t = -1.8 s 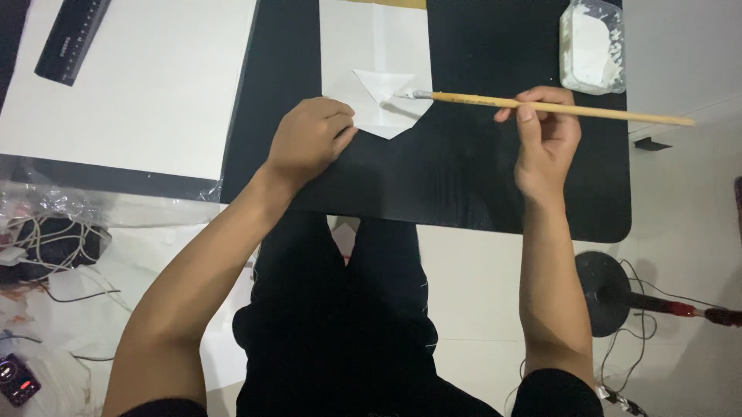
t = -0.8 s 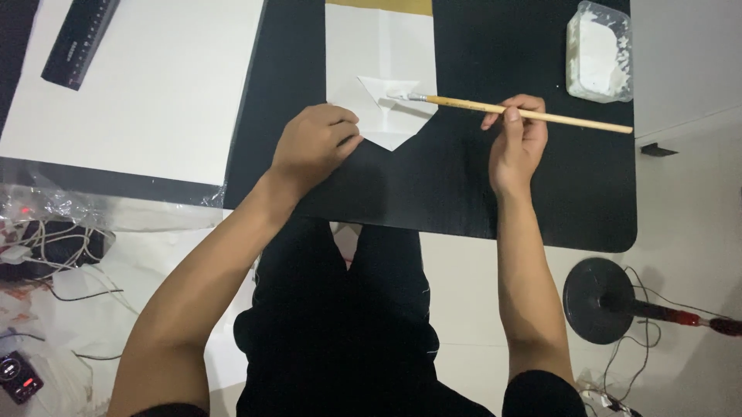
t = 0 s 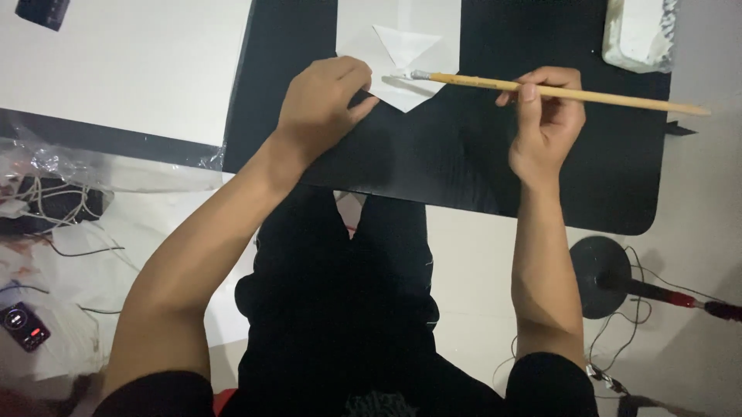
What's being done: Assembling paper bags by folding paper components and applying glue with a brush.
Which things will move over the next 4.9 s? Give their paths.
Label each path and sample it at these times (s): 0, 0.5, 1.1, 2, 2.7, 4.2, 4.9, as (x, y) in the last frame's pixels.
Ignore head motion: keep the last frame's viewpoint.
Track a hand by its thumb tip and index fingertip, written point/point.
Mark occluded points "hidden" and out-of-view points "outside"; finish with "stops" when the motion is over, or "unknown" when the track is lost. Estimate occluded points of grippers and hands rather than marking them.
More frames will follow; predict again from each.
wooden glue brush: (547, 91) (522, 110) (520, 131) (551, 81) (510, 60) (513, 69) (573, 58)
white paper bag: (400, 42) (399, 48) (396, 55) (398, 54) (398, 56) (402, 62) (400, 31)
left hand: (370, 93)/(364, 83) (373, 93)/(363, 86) (374, 94)/(362, 87) (376, 91)/(367, 75) (376, 88)/(366, 71) (382, 88)/(375, 66) (382, 94)/(372, 43)
right hand: (527, 83)/(527, 78) (490, 102)/(491, 97) (492, 121)/(488, 115) (514, 83)/(512, 73) (483, 63)/(481, 59) (505, 63)/(504, 60) (529, 56)/(525, 51)

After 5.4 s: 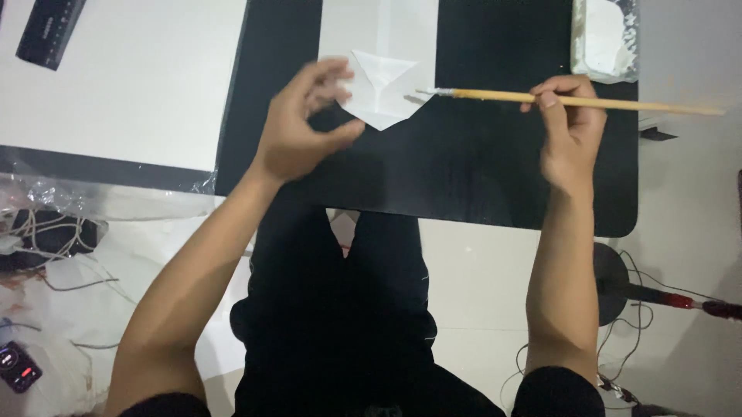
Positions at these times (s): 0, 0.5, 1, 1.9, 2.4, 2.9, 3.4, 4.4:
wooden glue brush: (568, 101) (571, 120) (568, 122) (542, 157) (517, 165) (511, 168) (519, 164) (516, 103)
white paper bag: (379, 56) (379, 56) (379, 56) (386, 77) (387, 84) stops
left hand: (360, 134)/(346, 66) (326, 249)/(333, 217) (333, 250)/(354, 221) (368, 131)/(375, 71) (367, 128)/(375, 70) (371, 124)/(375, 70) (374, 124)/(371, 69) (373, 115)/(371, 62)
right hand: (545, 93)/(542, 90) (550, 108)/(542, 114) (546, 111)/(537, 116) (522, 147)/(525, 143) (496, 158)/(500, 152) (489, 162)/(494, 154) (495, 154)/(499, 149) (471, 108)/(470, 102)

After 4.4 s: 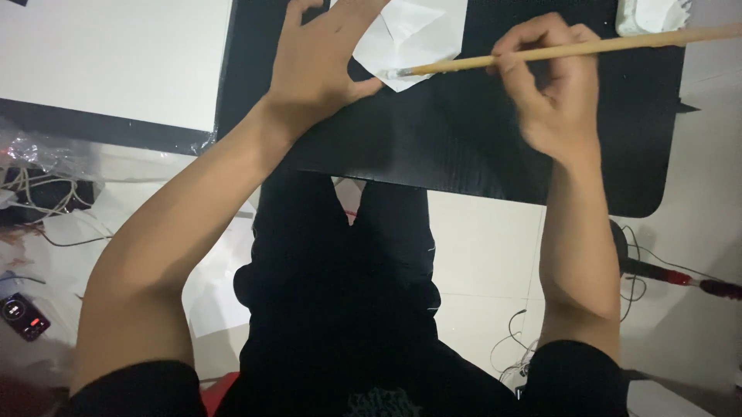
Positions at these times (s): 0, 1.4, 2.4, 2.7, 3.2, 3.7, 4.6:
wooden glue brush: (556, 52) (553, 31) (579, 69) (575, 91) (575, 93) (612, 69) (687, 35)
white paper bag: (406, 30) (407, 31) (409, 33) (412, 35) (408, 35) (407, 27) outside
left hand: (385, 65)/outside (381, 70)/outside (395, 69)/outside (398, 69)/(385, 3) (399, 76)/(387, 3) (393, 68)/outside (371, 74)/outside
right hand: (502, 57)/(502, 50) (488, 36)/(482, 29) (537, 60)/(539, 52) (524, 85)/(519, 78) (539, 83)/(540, 76) (604, 61)/(610, 53) (684, 34)/(686, 18)

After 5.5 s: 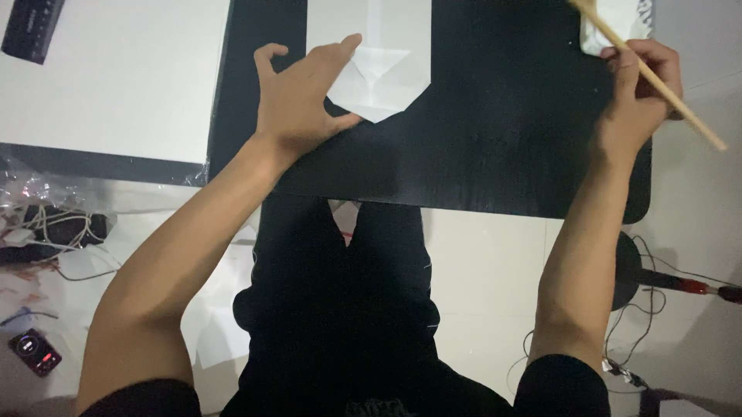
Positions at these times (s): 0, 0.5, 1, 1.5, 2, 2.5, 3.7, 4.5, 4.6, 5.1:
wooden glue brush: (641, 67) (631, 57) (618, 68) (616, 61) stops
white paper bag: (371, 49) (371, 36) (374, 37) (373, 46) (370, 39) (363, 24) (367, 59) (371, 81) (372, 81) (373, 88)
left hand: (360, 107)/(358, 35) (360, 103)/(357, 32) (363, 104)/(357, 31) (362, 87)/(350, 22) (355, 79)/(349, 35) (367, 121)/(370, 86) (377, 173)/(375, 131) (372, 125)/(371, 104) (371, 128)/(372, 106) (372, 130)/(382, 118)
right hand: (626, 49)/(629, 45) (622, 48)/(618, 39) (594, 92)/(632, 56) (634, 78)/(645, 53) (363, 130)/(367, 77) (372, 129)/(366, 66) (377, 200)/(386, 136) (372, 203)/(380, 153) (373, 205)/(381, 157) (376, 209)/(382, 165)

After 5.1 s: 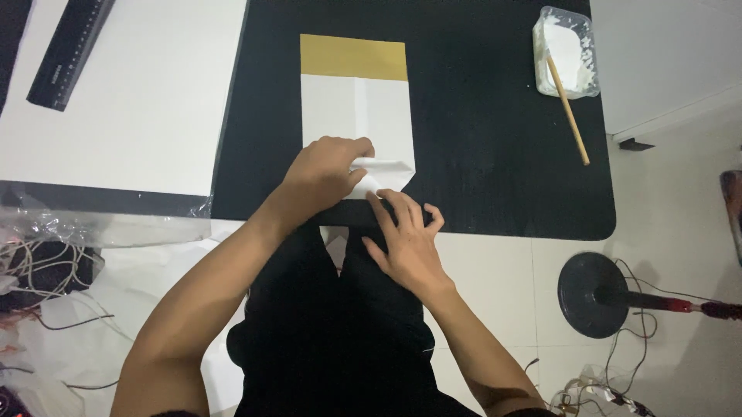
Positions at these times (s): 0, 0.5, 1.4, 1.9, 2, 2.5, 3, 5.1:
white paper bag: (358, 130) (354, 137) (346, 148) (359, 140) (359, 137) (356, 116) (369, 119) (420, 184)
yellow-brown cardboard template: (354, 57) (350, 62) (352, 77) (352, 77) (353, 76) (344, 49) hidden (174, 158)
left hand: (359, 167)/(368, 155) (362, 192)/(367, 179) (317, 202)/(319, 199) (322, 169)/(327, 177) (325, 160)/(312, 181) (335, 167)/(335, 163) (294, 171)/(305, 155) (48, 178)/(50, 140)
right hand: (366, 239)/(370, 197) (371, 238)/(372, 207) (363, 211)/(364, 205) (404, 173)/(398, 179) (405, 172)/(399, 177) (427, 165)/(423, 136) (427, 167)/(426, 142) (487, 215)/(486, 206)

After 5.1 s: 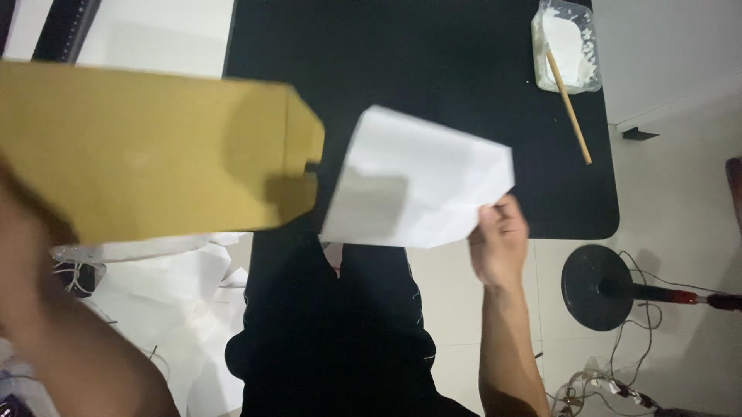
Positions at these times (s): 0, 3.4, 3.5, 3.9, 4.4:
yellow-brown cardboard template: (156, 153) (299, 139) stops
black ruler: (67, 29) (55, 15) (50, 14) (66, 15) (65, 15)
left hand: (29, 174)/(30, 135) (74, 26)/outside (75, 25)/(56, 0) (78, 29)/(63, 8) (77, 34)/(64, 7)

